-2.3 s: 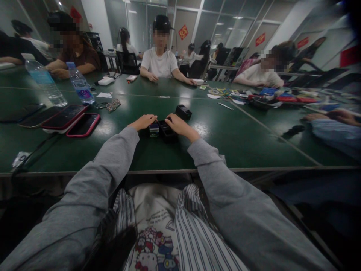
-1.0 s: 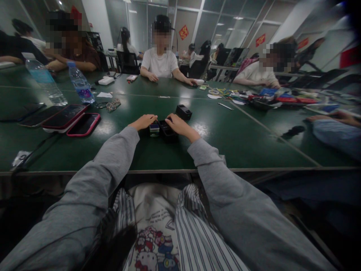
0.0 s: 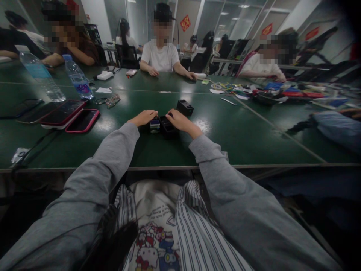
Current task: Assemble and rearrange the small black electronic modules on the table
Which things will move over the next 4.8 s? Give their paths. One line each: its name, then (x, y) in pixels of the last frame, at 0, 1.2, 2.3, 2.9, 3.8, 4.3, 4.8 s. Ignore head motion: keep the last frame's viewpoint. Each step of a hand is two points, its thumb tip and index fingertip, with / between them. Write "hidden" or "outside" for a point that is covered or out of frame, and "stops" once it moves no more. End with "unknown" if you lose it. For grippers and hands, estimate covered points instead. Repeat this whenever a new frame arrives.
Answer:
right hand: (166, 115)/(167, 115) (167, 115)/(168, 115) (177, 109)/(179, 108) (173, 116)/(176, 109) (180, 107)/(180, 103) (185, 112)/(186, 114) (189, 111)/(192, 105)

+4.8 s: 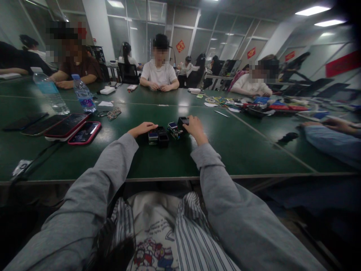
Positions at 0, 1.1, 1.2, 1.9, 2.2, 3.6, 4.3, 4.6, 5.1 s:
black plastic enclosure cover: (183, 123) (183, 123) (183, 123) (180, 123) (180, 123) (266, 139) (270, 143) stops
right hand: (185, 124)/(188, 118) (188, 122)/(188, 122) (189, 121)/(189, 123) (179, 126)/(182, 121) (180, 128)/(183, 121) (254, 131)/(264, 128) (174, 132)/(173, 124) (179, 126)/(180, 121) (182, 125)/(181, 124)

